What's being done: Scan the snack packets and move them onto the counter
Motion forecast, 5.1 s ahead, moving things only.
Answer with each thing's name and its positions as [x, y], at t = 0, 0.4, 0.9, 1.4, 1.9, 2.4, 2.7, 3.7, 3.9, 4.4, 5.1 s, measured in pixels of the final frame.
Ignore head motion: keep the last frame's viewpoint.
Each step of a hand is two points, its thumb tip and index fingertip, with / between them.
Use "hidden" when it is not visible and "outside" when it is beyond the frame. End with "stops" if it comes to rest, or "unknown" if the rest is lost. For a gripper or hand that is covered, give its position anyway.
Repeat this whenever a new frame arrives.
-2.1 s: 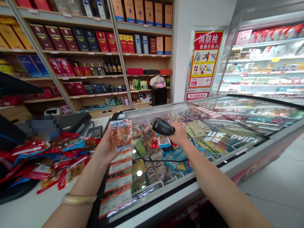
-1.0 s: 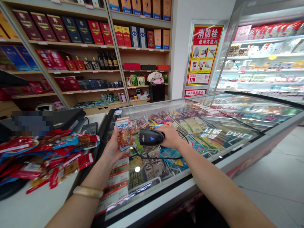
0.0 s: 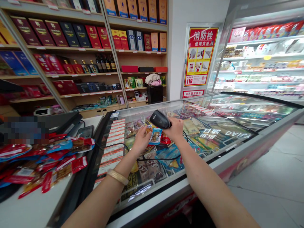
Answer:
black handheld barcode scanner: [160, 120] [158, 122] [156, 125] [154, 126] [151, 130] [146, 137] [142, 143] [151, 132] stops
red snack packet: [65, 173] [65, 173] [69, 172] [101, 142] [117, 136] [120, 138] [121, 140] [134, 136] stops
left hand: [152, 132]/[151, 127] [98, 162]/[101, 150] [77, 173]/[77, 166] [106, 141]/[109, 137] [119, 137]/[120, 133] [119, 135]/[126, 135] [120, 137]/[125, 138] unknown
right hand: [163, 126]/[163, 122] [160, 128]/[160, 124] [158, 130]/[158, 126] [157, 132]/[157, 127] [154, 136]/[154, 130] [149, 142]/[148, 135] [148, 146]/[145, 140] [153, 137]/[153, 131] [154, 137]/[154, 131] [154, 137]/[154, 132] [152, 140]/[153, 133]

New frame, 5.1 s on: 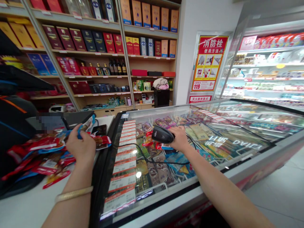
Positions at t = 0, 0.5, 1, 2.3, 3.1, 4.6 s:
black handheld barcode scanner: [162, 135] [162, 133] [158, 135] [171, 123] [169, 126] [156, 141]
blue snack packet: [86, 127] [126, 127] [138, 129] [161, 137] [157, 143] [157, 143]
red snack packet: [101, 142] [101, 142] [101, 142] [101, 142] hidden [138, 137]
left hand: [85, 131]/[86, 127] [125, 131]/[120, 130] [135, 136]/[131, 136] [157, 148]/[161, 138] unknown
right hand: [163, 143]/[165, 135] [163, 141]/[164, 134] [160, 142]/[161, 136] [173, 129]/[173, 126] [170, 132]/[172, 130] [161, 144]/[159, 139]

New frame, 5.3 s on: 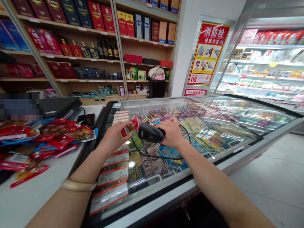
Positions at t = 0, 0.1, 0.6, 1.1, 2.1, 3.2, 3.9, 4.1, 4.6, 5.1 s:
black handheld barcode scanner: [151, 134] [156, 126] [173, 112] [171, 114] [168, 116] [157, 124] [159, 122] [170, 113] [171, 111] [169, 114]
red snack packet: [131, 127] [131, 126] [153, 127] [154, 127] [154, 127] hidden hidden hidden hidden hidden
red snack packet: [82, 134] [82, 134] [82, 134] [82, 134] hidden [127, 124] [129, 124] [134, 124] [150, 129] [149, 130]
blue snack packet: hidden hidden hidden hidden hidden [84, 136] [84, 136] [84, 136] [84, 136] [90, 133]
left hand: [130, 134]/[132, 125] [133, 133]/[133, 124] [152, 137]/[153, 128] [120, 128]/[123, 123] unknown
right hand: [156, 136]/[155, 130] [160, 131]/[160, 125] [174, 119]/[176, 118] [172, 121]/[173, 119] [170, 122]/[171, 121] [157, 131]/[159, 130] [159, 129]/[161, 128] [167, 120]/[169, 119] [171, 118]/[171, 116] [169, 120]/[170, 119]

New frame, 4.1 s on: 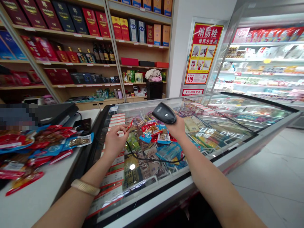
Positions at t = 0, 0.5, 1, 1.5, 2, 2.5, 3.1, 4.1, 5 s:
black handheld barcode scanner: [164, 114] [165, 112] [164, 115] [156, 113] [155, 114] [144, 124] [139, 130] [158, 114] [155, 117]
red snack packet: [129, 127] [146, 131] [144, 132] [144, 132] [144, 132] hidden hidden hidden hidden
blue snack packet: [79, 141] [79, 141] [84, 138] [89, 136] [92, 127] [96, 137] [102, 138] [128, 141] [130, 144]
left hand: [128, 131]/[124, 135] [136, 139]/[142, 133] [97, 141]/[97, 136] [96, 137]/[89, 140] [81, 123]/[82, 123] [108, 128]/[107, 123] [114, 127]/[113, 123] [126, 131]/[124, 127] [72, 133]/[52, 131]
right hand: [162, 121]/[164, 121] [166, 119]/[167, 117] [164, 121]/[166, 120] [160, 120]/[160, 117] [158, 120]/[157, 117] [147, 130]/[146, 123] [142, 137]/[141, 129] [160, 120]/[161, 117] [158, 122]/[158, 119]

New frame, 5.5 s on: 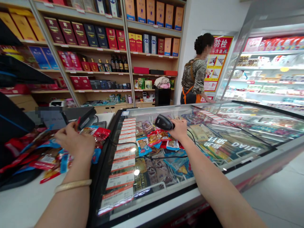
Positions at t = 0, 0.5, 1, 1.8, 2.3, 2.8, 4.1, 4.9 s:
black handheld barcode scanner: [164, 123] [163, 122] [157, 126] [157, 126] [162, 122] [162, 123] [157, 127] [149, 141]
red snack packet: [78, 124] [117, 125] [121, 123] [129, 132] [143, 140] [143, 140] [143, 140] hidden
red snack packet: [100, 136] [100, 136] [100, 136] [100, 136] [100, 136] [108, 134] [118, 131] [122, 140]
left hand: [88, 134]/[78, 123] [114, 127]/[114, 125] [122, 129]/[121, 129] [130, 130]/[129, 131] [127, 137]/[125, 128] [115, 138]/[110, 133] [107, 119]/[120, 120] [119, 127]/[128, 129]
right hand: [167, 128]/[167, 125] [166, 128]/[165, 123] [160, 133]/[159, 128] [159, 133]/[159, 127] [164, 129]/[165, 124] [163, 129]/[164, 125] [160, 132]/[160, 127] [156, 141]/[152, 138]

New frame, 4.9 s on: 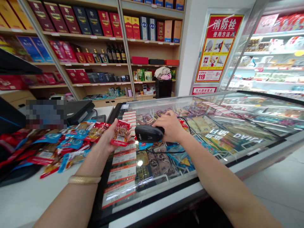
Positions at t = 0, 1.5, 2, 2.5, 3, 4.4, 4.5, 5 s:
black handheld barcode scanner: [149, 134] [162, 117] [161, 117] [159, 118] [155, 126] [158, 122] stops
red snack packet: [121, 134] [143, 133] [143, 133] [143, 133] hidden hidden hidden hidden
blue snack packet: hidden [90, 155] [107, 134] [124, 121] [128, 126] hidden hidden hidden
red snack packet: [97, 132] [97, 132] [97, 132] [97, 132] [97, 132] [98, 128] [98, 128] [114, 125]
left hand: [118, 120]/[128, 122] [79, 162]/[91, 147] [109, 136]/[107, 128] [123, 120]/[121, 114] [129, 123]/[124, 121] [115, 132]/[113, 127] [115, 132]/[113, 127] [109, 122]/[109, 120]
right hand: [157, 134]/[152, 131] [165, 122]/[165, 118] [164, 122]/[164, 118] [163, 124]/[162, 119] [160, 129]/[158, 124] [162, 127]/[160, 122] stops

